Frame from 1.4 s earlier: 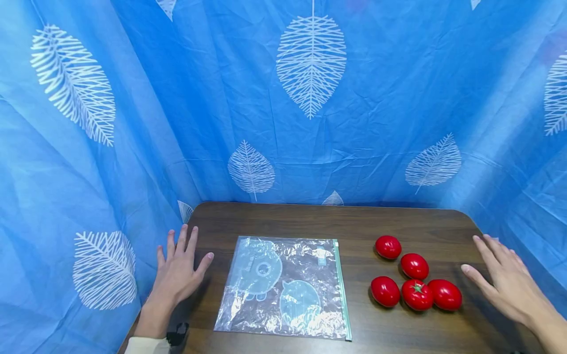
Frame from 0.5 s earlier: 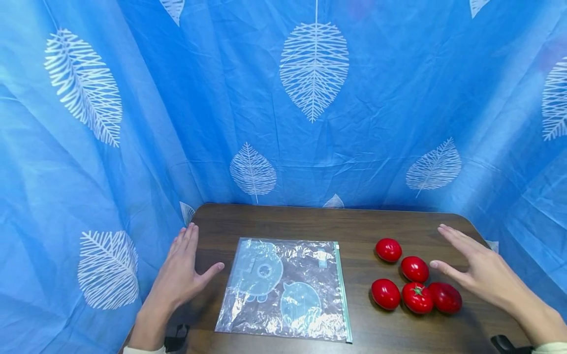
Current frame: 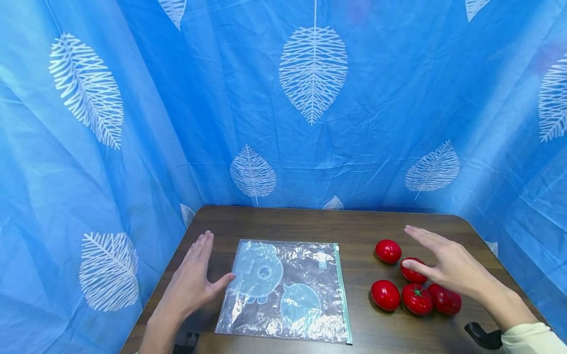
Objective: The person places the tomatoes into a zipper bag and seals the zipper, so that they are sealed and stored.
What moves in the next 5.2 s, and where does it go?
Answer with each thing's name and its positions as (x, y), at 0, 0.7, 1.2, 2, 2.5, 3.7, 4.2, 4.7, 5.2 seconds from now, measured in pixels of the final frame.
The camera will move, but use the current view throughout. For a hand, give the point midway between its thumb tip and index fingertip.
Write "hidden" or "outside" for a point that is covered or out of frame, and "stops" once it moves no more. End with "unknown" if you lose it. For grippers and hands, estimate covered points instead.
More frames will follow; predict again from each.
left hand: (223, 256) (253, 276) (267, 293) (271, 306) (268, 306) stops
right hand: (407, 249) (372, 257) (359, 265) (349, 272) (347, 273) (334, 270) (330, 268) stops

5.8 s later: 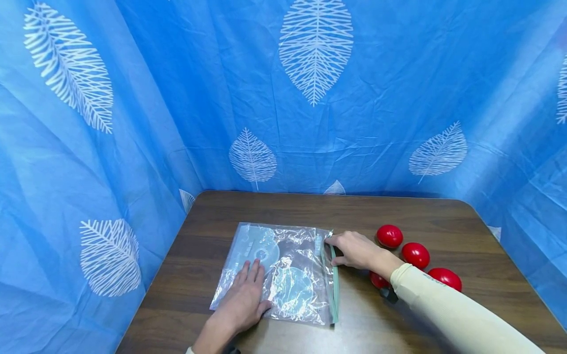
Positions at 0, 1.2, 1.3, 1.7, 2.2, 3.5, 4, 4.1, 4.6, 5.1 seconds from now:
left hand: (269, 286) (333, 296) (337, 298) (345, 299) (337, 296) (328, 301) (325, 290) (325, 291) (322, 290) (325, 286)

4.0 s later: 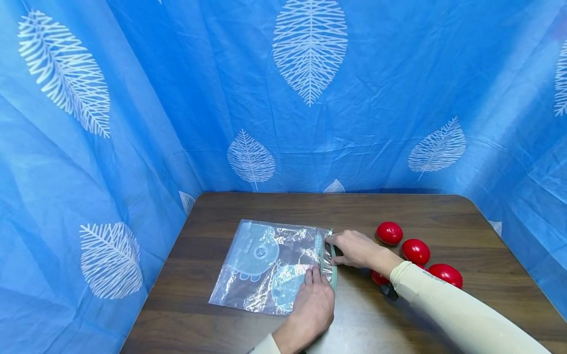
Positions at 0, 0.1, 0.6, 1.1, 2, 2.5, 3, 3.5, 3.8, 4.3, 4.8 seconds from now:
right hand: (331, 253) (330, 254) (330, 253) (330, 254) (334, 255) (348, 254) (363, 254) (380, 258) (395, 261) (419, 264) (439, 266)

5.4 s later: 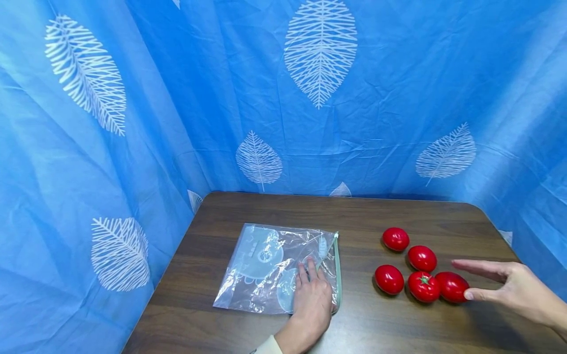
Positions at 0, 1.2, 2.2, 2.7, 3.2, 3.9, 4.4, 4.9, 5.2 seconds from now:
smooth red tomato: (452, 287) (452, 287) (456, 287) (453, 279) (438, 270) (398, 265) (379, 264) (357, 263) (345, 261)
right hand: (462, 279) (462, 280) (463, 282) (464, 275) (450, 265) (414, 261) (393, 261) (370, 256) (358, 255)

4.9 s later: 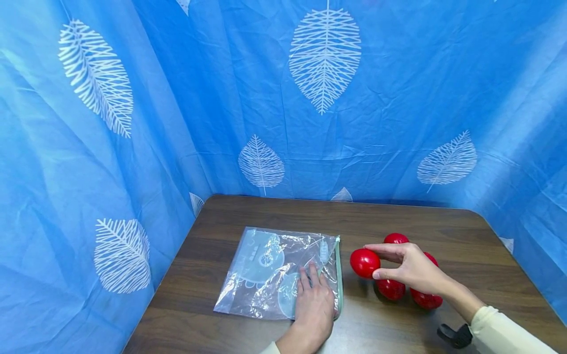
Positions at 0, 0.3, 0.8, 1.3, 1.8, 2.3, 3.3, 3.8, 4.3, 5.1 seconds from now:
smooth red tomato: (365, 263) (354, 260) (342, 265) (335, 270) (329, 266) (329, 268) (318, 263) (316, 262) (314, 261) (311, 260)
left hand: (330, 294) (327, 289) (326, 287) (325, 286) (328, 287) (325, 284) stops
right hand: (372, 261) (360, 260) (347, 264) (337, 269) (331, 266) (335, 265) (328, 262) (327, 261) unknown

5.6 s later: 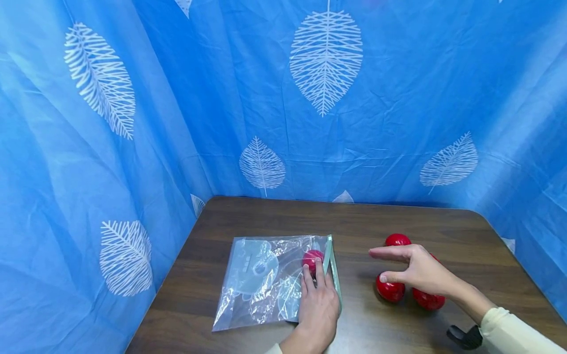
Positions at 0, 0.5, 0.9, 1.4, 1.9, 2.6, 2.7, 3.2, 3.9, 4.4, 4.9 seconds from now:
red tomato with green stem: (429, 298) (429, 298) (429, 298) (429, 298) (429, 298) (429, 298) (427, 293) (425, 294) (428, 291) (412, 281) (386, 273)
right hand: (378, 265) (409, 271) (425, 276) (443, 285) (449, 291) (440, 293) (439, 293) (436, 294) (441, 292) (425, 282) (398, 275)

